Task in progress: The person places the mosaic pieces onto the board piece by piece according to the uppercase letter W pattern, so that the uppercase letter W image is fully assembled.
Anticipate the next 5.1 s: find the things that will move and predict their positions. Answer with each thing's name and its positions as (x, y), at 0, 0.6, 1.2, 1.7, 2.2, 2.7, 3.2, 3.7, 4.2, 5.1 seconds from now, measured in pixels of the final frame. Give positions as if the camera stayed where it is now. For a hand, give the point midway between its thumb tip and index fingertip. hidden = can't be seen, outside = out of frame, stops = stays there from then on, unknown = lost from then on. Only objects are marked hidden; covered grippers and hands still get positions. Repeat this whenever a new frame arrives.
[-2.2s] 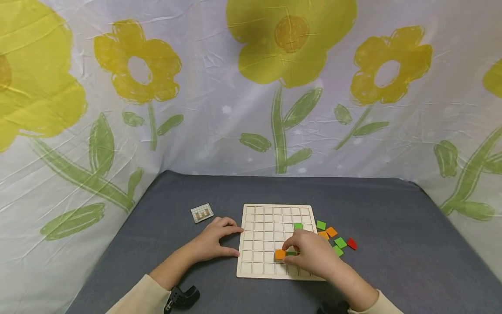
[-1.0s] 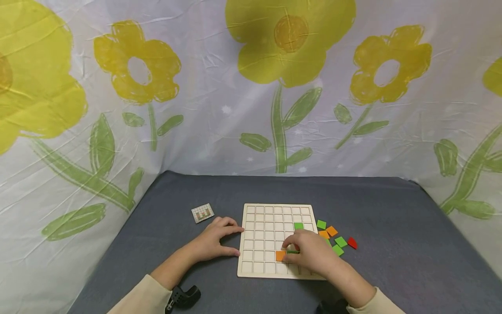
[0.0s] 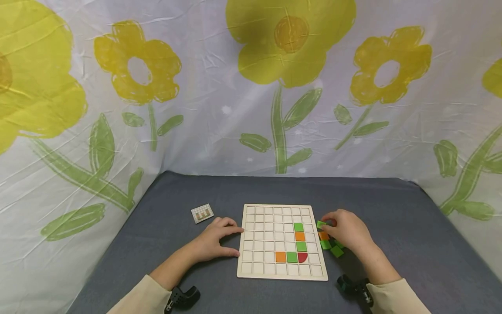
green square tile: (321, 224) (321, 224) (323, 223) (323, 218) (313, 216) (296, 225) (280, 241) (280, 245) stops
right hand: (314, 224) (316, 225) (317, 225) (318, 220) (309, 219) (293, 227) (276, 241) (274, 245) (282, 235) (322, 221)

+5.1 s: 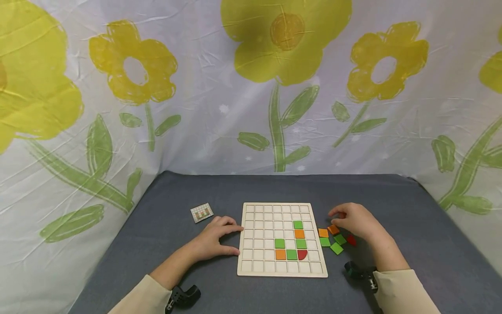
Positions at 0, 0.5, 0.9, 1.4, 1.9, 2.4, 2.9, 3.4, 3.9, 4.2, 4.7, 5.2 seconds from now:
orange square tile: (333, 229) (333, 229) (331, 227) (329, 213) (309, 210) (292, 219) (282, 232) stops
right hand: (322, 219) (326, 227) (326, 227) (323, 213) (305, 211) (287, 220) (277, 231) (275, 233) (277, 235) (277, 236) (278, 235) (302, 224)

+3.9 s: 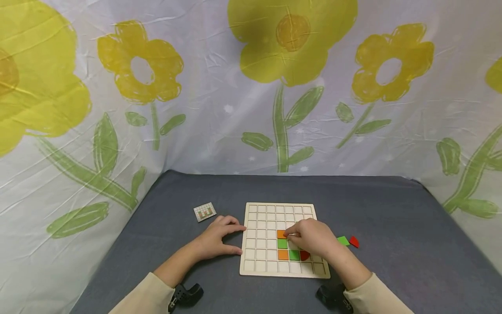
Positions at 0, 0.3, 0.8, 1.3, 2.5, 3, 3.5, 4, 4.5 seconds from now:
green square tile: (344, 241) (344, 241) (344, 241) (344, 241) (343, 237) (335, 224) (314, 223) (295, 226) (279, 236)
right hand: (280, 236) (280, 236) (281, 235) (304, 224) (338, 237) (329, 224) (311, 224) (292, 228) (276, 238)

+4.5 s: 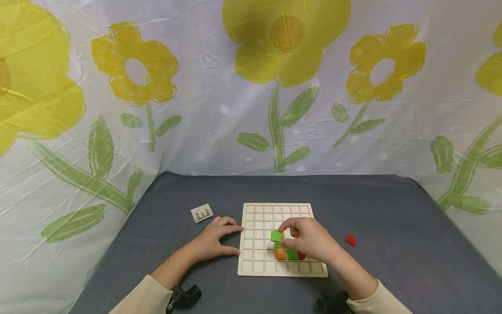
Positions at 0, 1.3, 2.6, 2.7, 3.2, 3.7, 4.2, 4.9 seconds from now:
green square tile: (276, 235) (269, 254) stops
right hand: (273, 238) (265, 254) (310, 219) (312, 220) (326, 233) (346, 240) (344, 239) (345, 236)

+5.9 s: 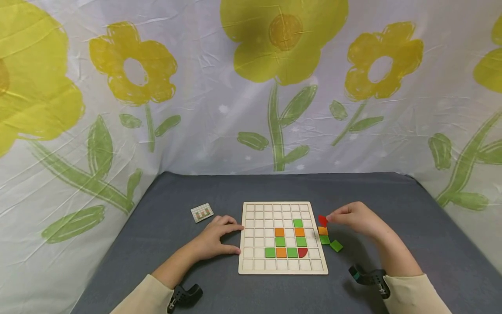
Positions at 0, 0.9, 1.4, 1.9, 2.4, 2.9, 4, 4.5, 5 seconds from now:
red quarter-circle tile: (322, 221) (287, 228) (277, 238) (263, 250) (259, 252) stops
right hand: (320, 219) (287, 227) (276, 234) (263, 246) (259, 249) (254, 252) (292, 223) (330, 241) (336, 242)

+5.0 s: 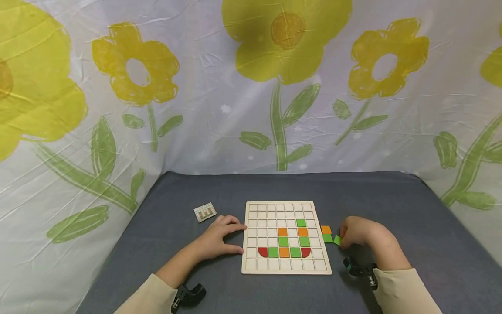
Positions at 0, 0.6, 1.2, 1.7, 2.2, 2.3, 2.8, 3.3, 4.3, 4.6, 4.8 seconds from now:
green square tile: (338, 240) (337, 231) (332, 217) (308, 227) (278, 230) (274, 232) (264, 241) stops
right hand: (339, 242) (334, 231) (329, 221) (306, 228) (276, 230) (272, 231) (262, 241) (259, 240) (291, 222) (308, 222) (314, 226)

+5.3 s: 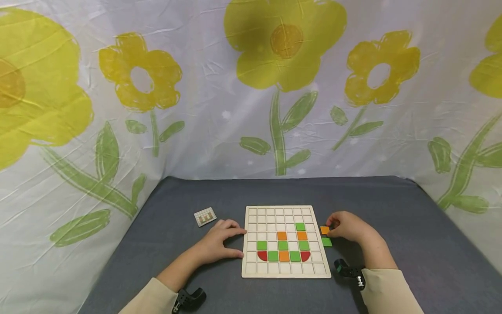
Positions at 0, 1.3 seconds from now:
orange square tile: (325, 229) (305, 216)
right hand: (319, 230) (302, 216)

